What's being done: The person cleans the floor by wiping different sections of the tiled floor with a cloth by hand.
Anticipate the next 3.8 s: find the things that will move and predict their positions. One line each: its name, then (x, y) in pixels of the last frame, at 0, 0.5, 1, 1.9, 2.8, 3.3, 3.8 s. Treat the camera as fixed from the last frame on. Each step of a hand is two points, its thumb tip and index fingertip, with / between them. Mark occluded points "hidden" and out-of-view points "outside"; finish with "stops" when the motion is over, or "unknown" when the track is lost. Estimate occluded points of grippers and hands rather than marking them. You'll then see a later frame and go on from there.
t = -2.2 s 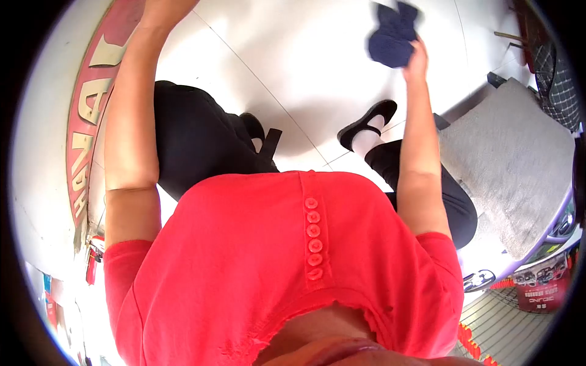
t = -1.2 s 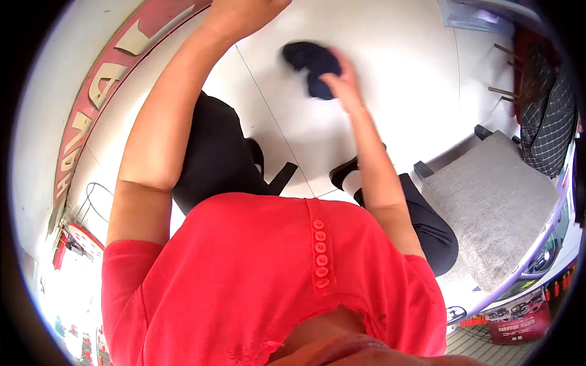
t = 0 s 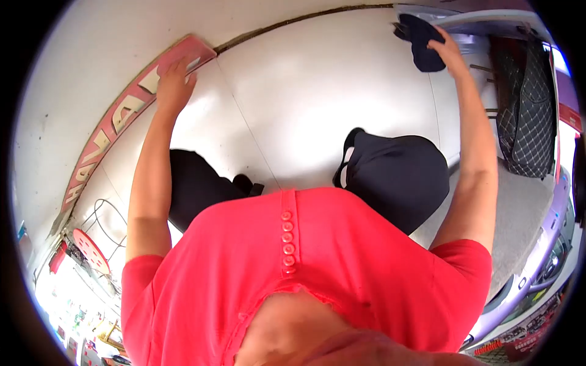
dark navy cloth: (421, 41) (411, 86) (354, 22) (336, 47) (325, 78) (337, 61) (297, 99)
left hand: (192, 74)/(189, 56) (180, 54)/(156, 39) (159, 91)/(138, 68) (171, 107)/(162, 81) (202, 83)/(199, 56) (197, 95)/(189, 70) (301, 76)/(299, 80)
right hand: (429, 43)/(430, 27) (396, 96)/(409, 81) (346, 31)/(347, 16) (336, 68)/(327, 54) (339, 97)/(328, 85) (339, 83)/(332, 66) (322, 86)/(303, 85)

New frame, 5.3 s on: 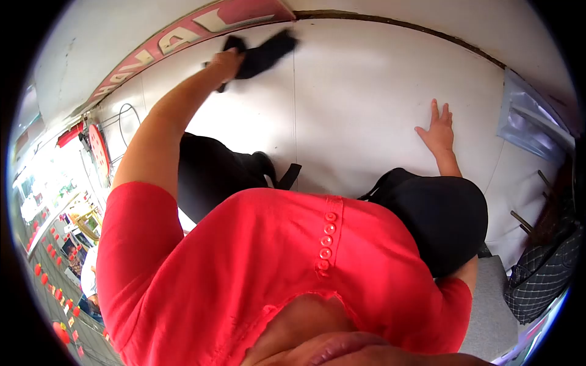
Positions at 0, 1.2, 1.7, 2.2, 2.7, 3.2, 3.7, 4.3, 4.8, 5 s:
dark navy cloth: (256, 57) (265, 51) (198, 64) (321, 78) (177, 100) (307, 75) (367, 94) (389, 130) (307, 93) (366, 77)
left hand: (231, 66)/(242, 54) (265, 59)/(285, 36) (196, 63)/(199, 45) (317, 84)/(338, 61) (191, 113)/(198, 107) (290, 66)/(307, 46) (362, 94)/(381, 86) (377, 136)/(392, 135) (298, 94)/(319, 91) (361, 70)/(379, 54)
right hand: (420, 131)/(434, 101) (341, 208)/(343, 169) (346, 214)/(346, 173) (355, 222)/(355, 185) (357, 212)/(349, 176) (310, 260)/(294, 222) (324, 235)/(315, 205) (391, 213)/(386, 187) (392, 222)/(384, 192) (403, 220)/(397, 193)

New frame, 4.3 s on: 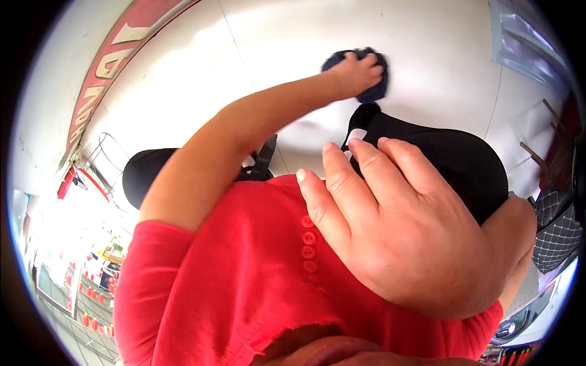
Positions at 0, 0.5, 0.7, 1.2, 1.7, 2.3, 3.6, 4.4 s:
dark navy cloth: (361, 73) (255, 59) (314, 21) (318, 70) (316, 6) (196, 60) (169, 88) (145, 98)
left hand: (348, 83)/(366, 77) (245, 63)/(268, 52) (304, 15)/outside (326, 88)/(349, 85) (323, 12)/outside (191, 71)/(208, 54) (164, 87)/(166, 63) (105, 95)/(146, 82)
right hand: (343, 210)/(332, 175) (348, 219)/(333, 181) (365, 213)/(353, 177) (376, 211)/(369, 178) (369, 215)/(358, 181) (349, 204)/(328, 165) (288, 162)/(248, 127) (114, 88)/(132, 64)

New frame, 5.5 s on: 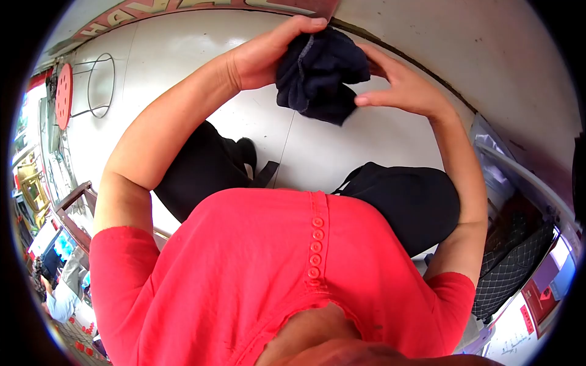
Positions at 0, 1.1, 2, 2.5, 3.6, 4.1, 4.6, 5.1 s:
dark navy cloth: (320, 73) (399, 108) (407, 214) (415, 123) (431, 203) (386, 136) (442, 133) (378, 84)
left hand: (324, 25)/(338, 46) (290, 38)/(292, 32) (226, 54)/(227, 51) (235, 51)/(235, 51) (235, 49)/(236, 50) (246, 46)/(246, 47) (223, 75)/(225, 73) (132, 157)/(141, 144)
right hand: (360, 89)/(341, 49) (388, 119)/(406, 103) (401, 223)/(409, 230) (403, 125)/(418, 115) (427, 190)/(436, 198) (375, 143)/(378, 129) (445, 125)/(456, 124) (371, 87)/(364, 61)

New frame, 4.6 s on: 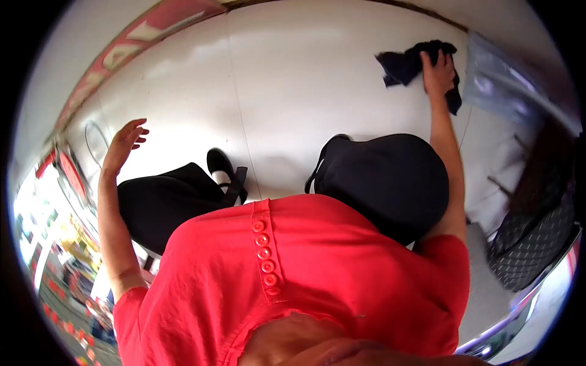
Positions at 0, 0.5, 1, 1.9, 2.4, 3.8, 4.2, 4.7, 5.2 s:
dark navy cloth: (423, 66) (299, 42) (221, 61) (184, 135) (237, 175) (174, 143) (217, 132) (176, 116) (143, 125)
left hand: (139, 129)/(145, 121) (107, 220)/(112, 206) (111, 242)/(115, 226) (126, 272)/(129, 259) (127, 273)/(131, 260) (125, 271)/(129, 257) (117, 267)/(121, 253) (104, 261)/(105, 247) (77, 180)/(81, 164)
right hand: (422, 55)/(439, 49) (296, 49)/(270, 28) (225, 62)/(203, 76) (169, 140)/(164, 142) (240, 186)/(241, 190) (164, 150)/(166, 148) (221, 125)/(220, 132) (187, 112)/(181, 116) (136, 115)/(138, 106)

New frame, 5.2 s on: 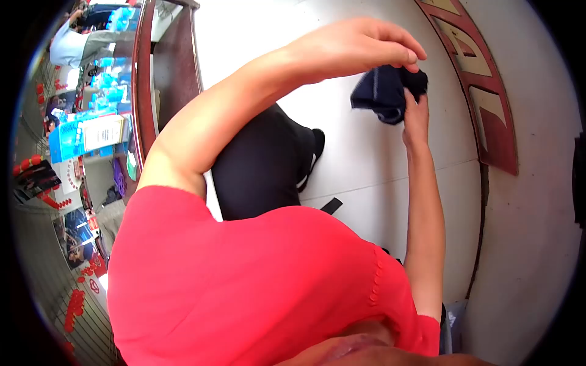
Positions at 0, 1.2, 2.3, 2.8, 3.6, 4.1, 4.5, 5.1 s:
dark navy cloth: (388, 91) (415, 129) outside (394, 101) (355, 79) outside (294, 42) (377, 126)
left hand: (414, 59)/(421, 60) (424, 141)/(431, 161) outside (375, 102)/(390, 113) (342, 96)/(355, 94) outside (286, 63)/(298, 56) (365, 116)/(376, 128)
right hand: (406, 89)/(409, 83) (409, 185)/(439, 176) (410, 184)/(439, 174) (412, 186)/(440, 175) (395, 208)/(411, 187) (396, 216)/(410, 198) (393, 216)/(406, 198) (397, 216)/(413, 195)

